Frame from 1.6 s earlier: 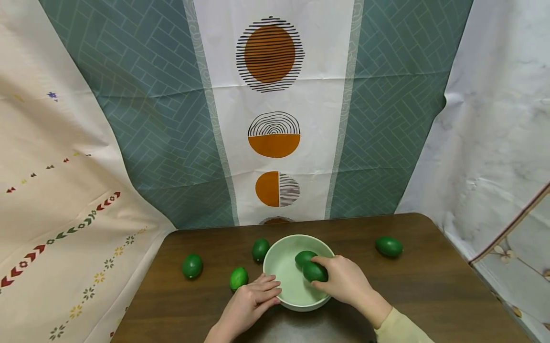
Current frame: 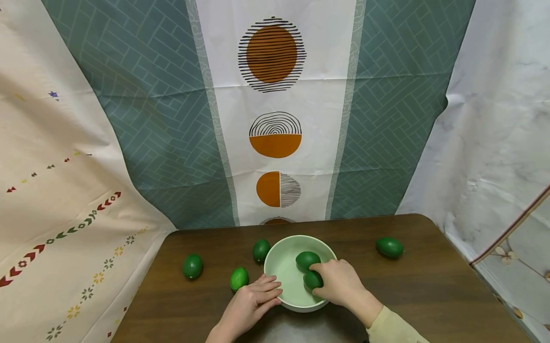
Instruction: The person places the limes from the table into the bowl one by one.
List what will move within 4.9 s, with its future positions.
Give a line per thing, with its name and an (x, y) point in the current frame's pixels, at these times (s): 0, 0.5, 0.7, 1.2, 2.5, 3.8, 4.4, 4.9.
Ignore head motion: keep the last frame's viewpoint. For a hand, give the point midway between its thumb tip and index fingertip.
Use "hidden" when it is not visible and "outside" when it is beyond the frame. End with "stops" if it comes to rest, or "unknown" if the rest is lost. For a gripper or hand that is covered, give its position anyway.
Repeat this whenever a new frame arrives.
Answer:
right hand: (311, 283) (313, 284) (313, 283) (312, 282) (308, 278) (317, 265) (328, 260) (337, 258)

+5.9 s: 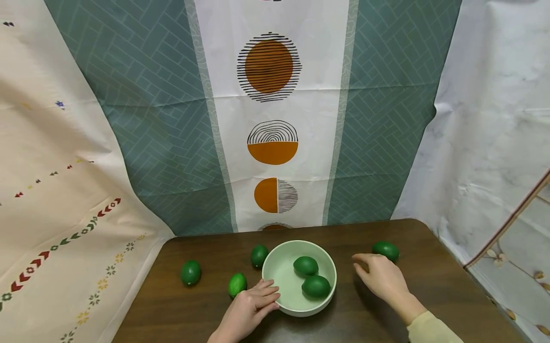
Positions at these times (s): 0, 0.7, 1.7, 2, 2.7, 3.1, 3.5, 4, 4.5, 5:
right hand: (352, 263) (366, 252) (377, 247) (378, 249) (381, 249) stops

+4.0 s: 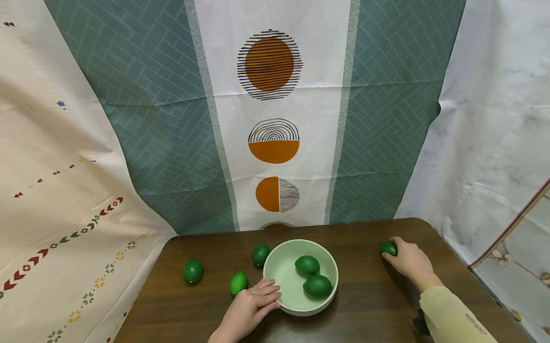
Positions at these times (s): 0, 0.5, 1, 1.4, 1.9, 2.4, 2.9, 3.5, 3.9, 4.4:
dark green lime: (389, 250) (392, 251) (390, 252) (383, 255) (369, 257) (358, 260) (346, 262) (330, 265) (320, 270) (310, 275)
right hand: (386, 248) (389, 249) (386, 251) (377, 251) (363, 254) (351, 256) (338, 257) (321, 264) (312, 269) (302, 275)

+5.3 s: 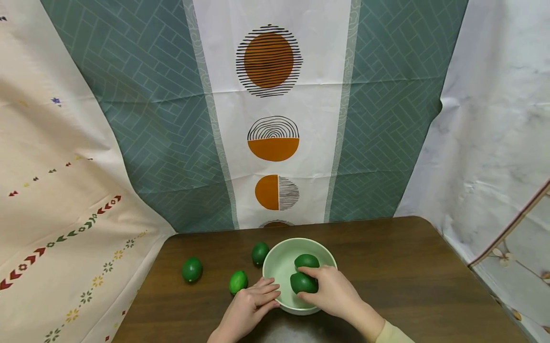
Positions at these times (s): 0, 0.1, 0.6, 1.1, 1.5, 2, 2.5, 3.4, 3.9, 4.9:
dark green lime: (304, 283) (304, 284) (301, 287) (299, 293) (297, 294) (296, 296) (296, 298) (299, 298) stops
right hand: (295, 284) (295, 284) (292, 288) (290, 294) (289, 297) (289, 299) (290, 300) (290, 299) (305, 289) (325, 290)

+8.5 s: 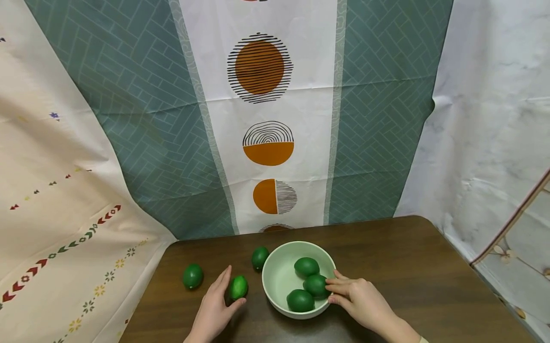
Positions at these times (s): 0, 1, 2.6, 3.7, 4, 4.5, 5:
bright green lime: (239, 288) (239, 288) (241, 287) (252, 278) (256, 277) (264, 279) (270, 276)
left hand: (235, 282) (241, 286) (242, 284) (253, 276) (258, 276) (266, 279) (273, 278)

